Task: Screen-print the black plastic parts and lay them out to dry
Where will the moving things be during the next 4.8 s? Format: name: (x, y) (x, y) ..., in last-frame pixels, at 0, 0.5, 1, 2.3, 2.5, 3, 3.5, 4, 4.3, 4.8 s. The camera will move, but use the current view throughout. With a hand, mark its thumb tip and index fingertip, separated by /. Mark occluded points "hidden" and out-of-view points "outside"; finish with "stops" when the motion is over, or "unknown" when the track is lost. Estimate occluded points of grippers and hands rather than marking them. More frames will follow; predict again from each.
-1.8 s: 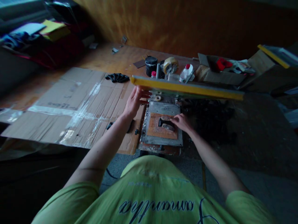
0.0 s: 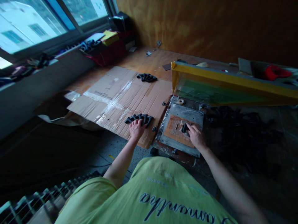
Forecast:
nested bunch of black plastic parts: (140, 119) (139, 119) (138, 117) (139, 118) (140, 118) (140, 118) (138, 117) (134, 93) (136, 81) (138, 80)
left hand: (144, 124)/(141, 121) (149, 126)/(144, 124) (148, 123)/(144, 121) (132, 124)/(131, 122) (134, 123)/(133, 122) (135, 123)/(133, 121) (149, 121)/(143, 118) (144, 104)/(142, 100) (144, 93)/(143, 89) (147, 94)/(146, 90)

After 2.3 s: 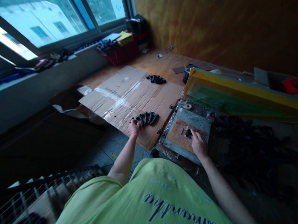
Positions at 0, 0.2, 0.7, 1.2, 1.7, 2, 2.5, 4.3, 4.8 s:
yellow-edged printing screen: (235, 98) (235, 98) (235, 98) (235, 98) (235, 98) (235, 98) (235, 98) (187, 132) (188, 132)
small squeegee: hidden hidden hidden hidden (214, 91) (214, 91) (214, 91) (189, 131) (188, 133)
nested bunch of black plastic parts: (146, 118) (146, 118) (147, 118) (145, 118) (146, 98) (148, 87) (149, 85) (151, 87) (151, 87)
left hand: (138, 123)/(136, 121) (139, 123)/(138, 121) (140, 123)/(139, 121) (154, 122)/(149, 119) (150, 105)/(150, 101) (152, 94)/(151, 90) (155, 95)/(154, 92) (170, 126)/(170, 120) (171, 126)/(170, 121)

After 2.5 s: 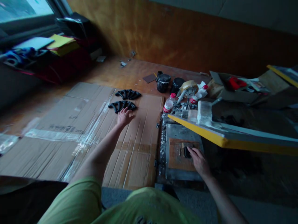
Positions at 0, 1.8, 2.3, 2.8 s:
yellow-edged printing screen: (228, 134) (180, 146) (181, 146) (187, 148)
small squeegee: (205, 112) (190, 153) (189, 155) (192, 131)
nested bunch of black plastic parts: (122, 106) (128, 111) stops
left hand: (134, 116)/(132, 111) (167, 151)/(162, 142) (168, 152)/(163, 144) (174, 151)/(168, 142)
right hand: (193, 154)/(186, 148) (190, 153)/(187, 153) (192, 156)/(187, 156) (203, 130)/(203, 120)

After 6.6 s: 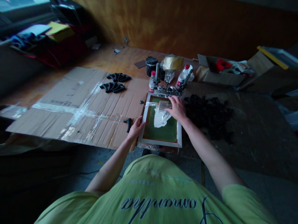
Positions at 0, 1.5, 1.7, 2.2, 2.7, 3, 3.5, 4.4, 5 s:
yellow-edged printing screen: (162, 120) (177, 77) (181, 78) (181, 78) (181, 78) (179, 79) (162, 120) (163, 119) (181, 78)
black plastic part: hidden (164, 121) (160, 118) (144, 121) (127, 125) stops
black plastic part: hidden hidden hidden (191, 120) (162, 121) (161, 120) hidden hidden (162, 121)
left hand: (145, 123)/(142, 118) (137, 80)/(143, 82) (160, 119)/(161, 126) unknown
right hand: (167, 108)/(169, 99) (168, 120)/(171, 120) (162, 122)/(162, 123) (192, 120)/(190, 119) (166, 122)/(161, 120) (164, 122)/(160, 121) (166, 110)/(167, 103) (164, 111)/(164, 103) (165, 121)/(168, 121)

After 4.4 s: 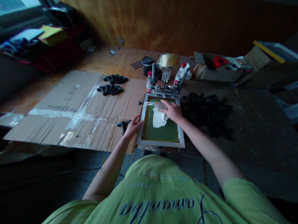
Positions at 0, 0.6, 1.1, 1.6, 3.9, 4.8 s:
yellow-edged printing screen: (161, 120) (176, 78) (176, 78) (176, 78) (165, 114) (161, 120)
small squeegee: (161, 107) hidden hidden hidden (166, 95) (165, 122)
black plastic part: hidden (161, 121) (121, 122) (118, 126) hidden (118, 129)
left hand: (144, 120)/(141, 115) (139, 92)/(145, 95) (119, 123)/(125, 128) (122, 124)/(123, 132) (133, 103)/(141, 106) (145, 124)/(142, 118)
right hand: (162, 111)/(162, 103) (164, 121)/(167, 121) (183, 118)/(180, 118) (187, 116)/(189, 113) (189, 110)/(185, 108) (161, 125)/(161, 125)

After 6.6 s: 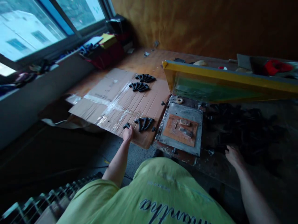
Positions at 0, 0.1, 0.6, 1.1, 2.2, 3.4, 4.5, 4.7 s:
yellow-edged printing screen: (219, 85) (219, 85) (219, 85) (200, 82) (180, 124) (205, 80) (219, 83) (219, 83)
black plastic part: (127, 126) (131, 124) (138, 123) hidden (137, 126) stops
black plastic part: hidden (221, 148) (208, 134) (180, 126) hidden (182, 125) hidden hidden
black plastic part: hidden hidden hidden hidden hidden hidden (212, 138) (198, 130)
left hand: (132, 124)/(133, 128) (135, 125)/(133, 129) (139, 119)/(136, 123) (163, 77)/(171, 83) (163, 125)/(162, 122) (164, 81)/(169, 83) unknown
right hand: (227, 151)/(222, 148) (225, 150)/(221, 147) (211, 136)/(206, 131) (183, 129)/(179, 125) (187, 134)/(182, 134) (187, 127)/(190, 127) (212, 141)/(212, 138) (201, 133)/(199, 128)

